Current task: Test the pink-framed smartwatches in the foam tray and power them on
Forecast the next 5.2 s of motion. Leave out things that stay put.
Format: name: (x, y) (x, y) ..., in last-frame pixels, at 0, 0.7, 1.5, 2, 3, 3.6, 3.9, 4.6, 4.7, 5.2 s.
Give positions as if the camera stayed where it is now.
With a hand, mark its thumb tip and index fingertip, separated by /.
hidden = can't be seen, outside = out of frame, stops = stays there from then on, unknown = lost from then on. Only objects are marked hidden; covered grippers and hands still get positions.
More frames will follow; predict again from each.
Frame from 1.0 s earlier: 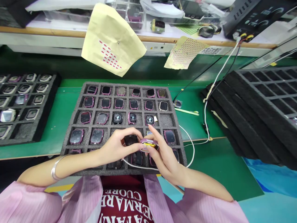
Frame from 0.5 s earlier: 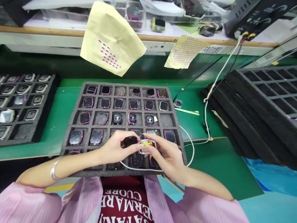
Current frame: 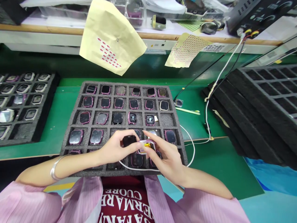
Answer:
black charging dock with white cable: (129, 141) (132, 135) hidden hidden (143, 142) (144, 143) (140, 144) (132, 145) stops
pink-framed smartwatch: (147, 146) (152, 129) (137, 139) (138, 140) (167, 120) stops
pink-framed smartwatch: (170, 136) (170, 136) (170, 136) (170, 136) (170, 136) (173, 136) (145, 144) (151, 146) (151, 148) (147, 162)
left hand: (143, 143)/(139, 145) (144, 145)/(142, 135) (145, 151)/(148, 141) (147, 146)/(145, 145) (152, 153)/(148, 151) (148, 160)/(151, 150) (149, 164)/(147, 152) (147, 150)/(146, 147) (147, 150)/(144, 146) (147, 162)/(138, 138)
right hand: (146, 147)/(143, 130) (149, 129)/(147, 122) (140, 146)/(132, 135) (138, 146)/(135, 135) (165, 123)/(165, 114) (170, 143)/(169, 132) (145, 153)/(145, 137) (154, 155)/(146, 139) (153, 160)/(146, 140) (150, 186)/(140, 150)

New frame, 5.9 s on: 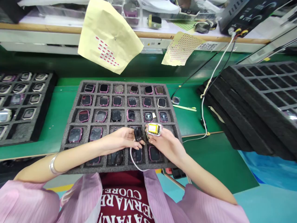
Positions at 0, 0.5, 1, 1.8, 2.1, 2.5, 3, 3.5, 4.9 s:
black charging dock with white cable: (138, 134) (136, 136) (139, 141) hidden hidden hidden (140, 139) (141, 142) (131, 132)
pink-framed smartwatch: (154, 129) (142, 137) (145, 136) (139, 141) (139, 144) (140, 144) (167, 131) hidden (163, 129)
green-framed smartwatch: (152, 130) (152, 130) (152, 130) (152, 130) (152, 130) (152, 130) (152, 130) (150, 133) (144, 137)
left hand: (143, 147)/(145, 140) (149, 147)/(144, 144) (144, 131)/(144, 141) (146, 145)/(139, 146) (146, 150)/(141, 149) (148, 147)/(141, 150) (149, 146)/(146, 147) (144, 155)/(147, 149) (143, 140)/(140, 132)
right hand: (155, 130)/(147, 126) (144, 143)/(137, 131) (145, 143)/(140, 128) (139, 150)/(133, 134) (139, 155)/(135, 136) (138, 155)/(135, 136) (167, 136)/(164, 124) (155, 139)/(149, 128) (149, 143)/(142, 135)

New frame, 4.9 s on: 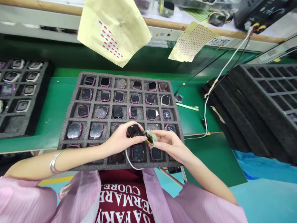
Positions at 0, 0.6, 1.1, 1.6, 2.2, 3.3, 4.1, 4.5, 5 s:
black charging dock with white cable: (135, 131) (131, 134) (129, 137) (127, 134) (125, 130) (132, 136) (138, 137) (135, 130) hidden
green-framed smartwatch: (150, 138) (152, 139) (149, 142) (148, 142) (148, 133) (149, 131) (148, 134) (139, 132) (132, 131)
left hand: (147, 139)/(144, 131) (146, 138)/(144, 135) (147, 144)/(140, 139) (146, 140)/(140, 133) (144, 131)/(142, 129) (146, 148)/(147, 138) (146, 129)/(143, 136) (145, 141)/(142, 141) (144, 144)/(139, 138)
right hand: (153, 143)/(146, 134) (153, 140)/(146, 130) (153, 151)/(148, 133) (151, 151)/(147, 131) (148, 141)/(147, 123) (149, 133)/(147, 122) (147, 136)/(142, 125) (143, 137)/(140, 127) (142, 143)/(135, 131)

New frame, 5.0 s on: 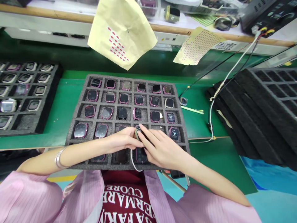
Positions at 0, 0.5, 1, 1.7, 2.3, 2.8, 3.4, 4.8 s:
green-framed smartwatch: (139, 133) (141, 136) (142, 136) (138, 121) (135, 115) (134, 116) (136, 116) (136, 120)
grey foam tray of smartwatches: (129, 121) (129, 121) (129, 121) (126, 113) (126, 110) stops
left hand: (148, 146)/(143, 140) (151, 143)/(144, 143) (149, 141)/(146, 147) (143, 126)/(140, 136) (140, 120)/(136, 126) (141, 123)/(138, 125) (143, 124)/(137, 125) (143, 128)/(139, 127)
right hand: (146, 145)/(139, 133) (145, 142)/(140, 132) (151, 184)/(145, 181) (136, 158)/(134, 162) (137, 124)/(134, 112) (137, 125)/(133, 115) (137, 126)/(135, 115) (137, 129)/(134, 118)

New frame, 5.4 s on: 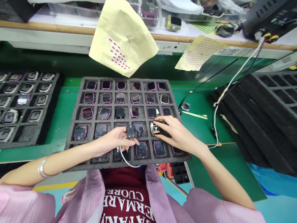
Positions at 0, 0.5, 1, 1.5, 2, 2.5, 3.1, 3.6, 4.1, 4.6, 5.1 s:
black charging dock with white cable: (131, 132) (128, 133) hidden hidden hidden (114, 138) (110, 137) hidden hidden hidden hidden
pink-framed smartwatch: (139, 129) (139, 128) (126, 132) (126, 136) (126, 136) (138, 126) stops
pink-framed smartwatch: (121, 127) (121, 127) (121, 127) (121, 127) (121, 127) (121, 127) (122, 122) (109, 139) (108, 140) (107, 141) (108, 143)
left hand: (138, 143)/(139, 138) (131, 146)/(134, 138) (133, 138)/(130, 138) (132, 139)/(130, 138) (133, 139)/(130, 139) (120, 147)/(121, 144) (114, 152)/(118, 142) (115, 143)/(116, 141) (113, 144)/(112, 145) (114, 144)/(115, 143) (114, 147)/(118, 143)
right hand: (158, 133)/(153, 123) (139, 133)/(137, 124) (127, 139)/(125, 128) (126, 142)/(124, 130) (125, 143)/(124, 130) (139, 132)/(136, 120) (120, 130)/(120, 122) (114, 144)/(106, 134) (111, 146)/(106, 134) (111, 147)/(105, 134) (110, 150)/(106, 136)

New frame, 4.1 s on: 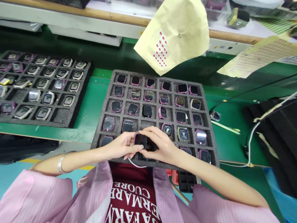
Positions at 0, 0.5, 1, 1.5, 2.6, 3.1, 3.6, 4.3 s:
pink-framed smartwatch: (141, 141) (140, 141) (141, 144) (141, 147) hidden (143, 128) stops
pink-framed smartwatch: (128, 126) (128, 126) (128, 126) (128, 126) (127, 124) (122, 141) (122, 146) (122, 146)
left hand: (147, 146)/(141, 146) (147, 146)/(144, 145) (145, 149)/(145, 144) (144, 150)/(145, 145) (126, 156)/(129, 143) (127, 147)/(127, 143) (127, 149)/(125, 148) (128, 151)/(126, 149)
right hand: (141, 147)/(138, 134) (141, 148)/(138, 134) (141, 150)/(139, 137) (141, 152)/(139, 139) (127, 130)/(129, 121) (123, 148)/(119, 138) (123, 152)/(119, 141) (123, 153)/(120, 142)

